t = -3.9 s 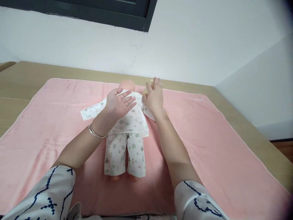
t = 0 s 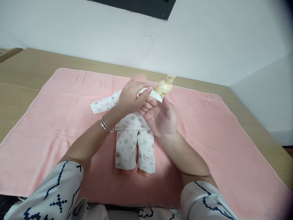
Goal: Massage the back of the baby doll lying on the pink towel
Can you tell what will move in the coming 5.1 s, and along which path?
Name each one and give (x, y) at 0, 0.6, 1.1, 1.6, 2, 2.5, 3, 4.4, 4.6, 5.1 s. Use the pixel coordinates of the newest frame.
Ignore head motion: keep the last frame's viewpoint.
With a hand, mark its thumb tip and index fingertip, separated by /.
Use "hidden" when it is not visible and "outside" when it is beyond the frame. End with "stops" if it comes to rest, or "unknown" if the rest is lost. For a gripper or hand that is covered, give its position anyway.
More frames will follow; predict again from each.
left hand: (151, 87)/(151, 91) (134, 92)/(136, 90) (135, 94)/(137, 92) (137, 96)/(139, 93) (139, 96)/(136, 89) (139, 95)/(138, 93) (139, 96)/(139, 92) (137, 96)/(138, 91) (137, 96)/(138, 96) (137, 97)/(136, 91)
right hand: (164, 95)/(140, 95) (138, 98)/(132, 93) (139, 95)/(138, 88) (140, 96)/(137, 91) (142, 96)/(142, 89) (142, 98)/(141, 93) (142, 98)/(140, 90) (142, 97)/(141, 88) (143, 97)/(142, 93) (141, 97)/(141, 89)

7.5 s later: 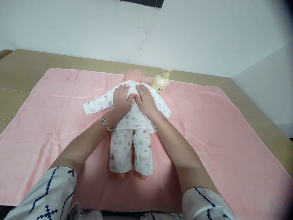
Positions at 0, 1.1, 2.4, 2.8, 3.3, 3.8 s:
right hand: (135, 94)/(135, 86) (135, 95)/(135, 86) (137, 96)/(137, 98) (137, 94)/(137, 90) (136, 94)/(137, 86) (133, 95)/(132, 87)

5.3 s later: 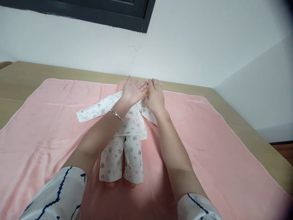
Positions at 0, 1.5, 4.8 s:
left hand: (132, 76)/(137, 79) (105, 78)/(125, 74) (106, 82)/(114, 82)
right hand: (147, 94)/(149, 79) (99, 116)/(110, 77) (116, 102)/(108, 97)

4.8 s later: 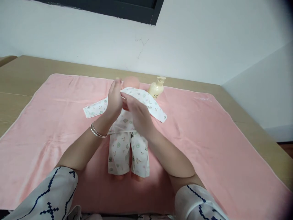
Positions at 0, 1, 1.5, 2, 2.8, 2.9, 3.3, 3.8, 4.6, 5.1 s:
left hand: (116, 78)/(122, 78) (123, 92)/(128, 94) (126, 97)/(125, 91) (126, 97)/(128, 94) (127, 98)/(128, 95) (126, 97)/(126, 95) (127, 97)/(127, 93) (127, 97)/(126, 92) (127, 97)/(129, 95) (126, 97)/(125, 92)
right hand: (128, 98)/(118, 93) (133, 96)/(137, 92) (133, 96)/(137, 93) (131, 97)/(131, 93) (132, 97)/(133, 99) (132, 97)/(133, 99) (132, 97)/(134, 93) stops

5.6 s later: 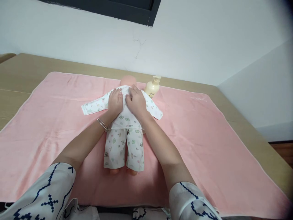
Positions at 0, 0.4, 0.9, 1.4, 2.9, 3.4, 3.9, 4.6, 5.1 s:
left hand: (120, 92)/(123, 90) (128, 97)/(126, 90) (136, 65)/(146, 68) (133, 71)/(143, 73) (110, 85)/(121, 46) unknown
right hand: (128, 95)/(128, 88) (142, 89)/(137, 78) (150, 86)/(152, 73) (148, 86)/(146, 78) (105, 160)/(129, 108) unknown

